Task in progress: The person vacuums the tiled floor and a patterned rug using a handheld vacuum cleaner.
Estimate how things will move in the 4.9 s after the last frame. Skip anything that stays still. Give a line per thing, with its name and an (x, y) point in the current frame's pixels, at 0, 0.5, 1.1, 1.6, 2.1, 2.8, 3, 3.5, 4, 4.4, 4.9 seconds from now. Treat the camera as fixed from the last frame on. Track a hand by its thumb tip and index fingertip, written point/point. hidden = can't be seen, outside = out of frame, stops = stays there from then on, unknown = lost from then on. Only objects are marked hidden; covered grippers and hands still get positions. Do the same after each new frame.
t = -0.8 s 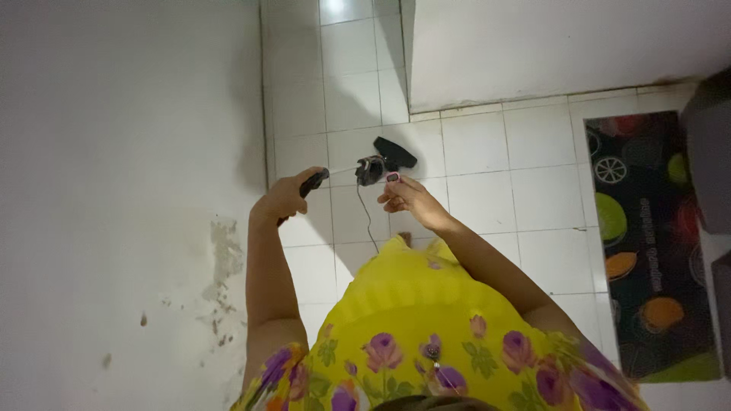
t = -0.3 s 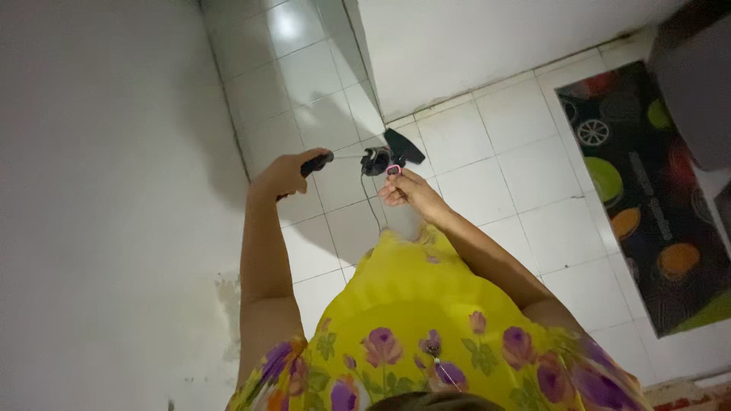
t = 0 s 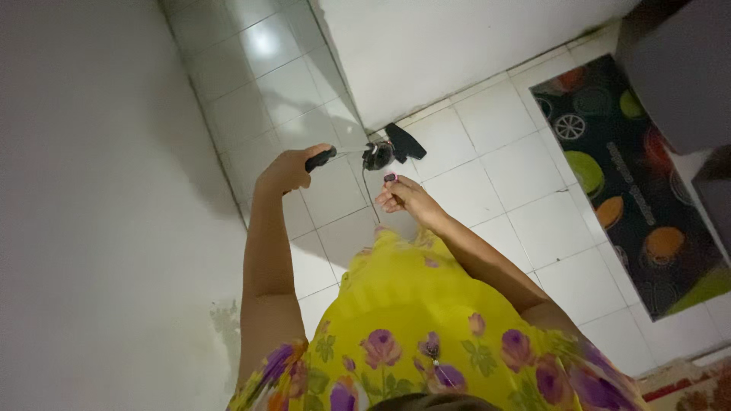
black stick vacuum cleaner: (377, 155) (417, 120) (471, 78) (487, 39) (508, 16) (532, 15) (530, 18) (482, 39) (424, 66) (427, 78) (467, 94)
thin power cord: (372, 204) (372, 204) (490, 65) outside outside outside outside outside (378, 15) (374, 36) (377, 33)
left hand: (298, 187)/(328, 148) (330, 139)/(367, 107) (399, 99)/(431, 69) (411, 69)/(438, 43) (426, 58)/(454, 29) (465, 57)/(492, 25) (461, 56)/(490, 26) (405, 66)/(435, 39) (341, 68)/(380, 48) (347, 54)/(390, 43) (389, 96)/(425, 74)
right hand: (390, 183)/(384, 191) (426, 141)/(420, 150) (467, 98)/(458, 107) (468, 41)/(458, 51) (476, 31)/(464, 39) (481, 39)/(469, 45) (479, 47)/(466, 52) (449, 63)/(437, 69) (408, 98)/(398, 102) (418, 110)/(408, 112) (425, 95)/(415, 98)

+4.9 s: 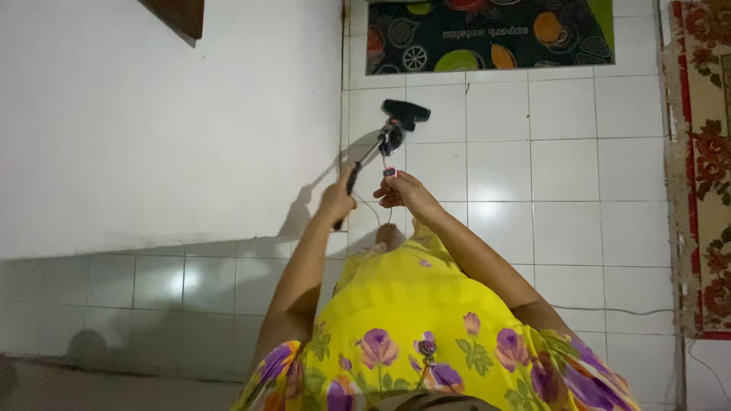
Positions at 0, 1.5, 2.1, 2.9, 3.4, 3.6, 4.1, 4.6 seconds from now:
black stick vacuum cleaner: (391, 137) (397, 390) (373, 369) (324, 318) (309, 309) (293, 308) (265, 292) (246, 282)
thin power cord: (389, 212) (416, 402) (401, 378) (362, 327) (340, 312) hidden hidden hidden
left hand: (353, 206)/(352, 165) outside/(391, 406) (411, 409)/(376, 396) (393, 326)/(361, 332) (376, 305)/(346, 313) (355, 297)/(326, 306) (317, 288)/(295, 295) (311, 282)/(299, 287)
right hand: (390, 177)/(384, 187) (392, 369)/(394, 375) (371, 349)/(382, 356) (364, 310)/(373, 315) (336, 303)/(344, 307) (322, 303)/(330, 308) (295, 289)/(306, 292) (255, 279)/(265, 284)

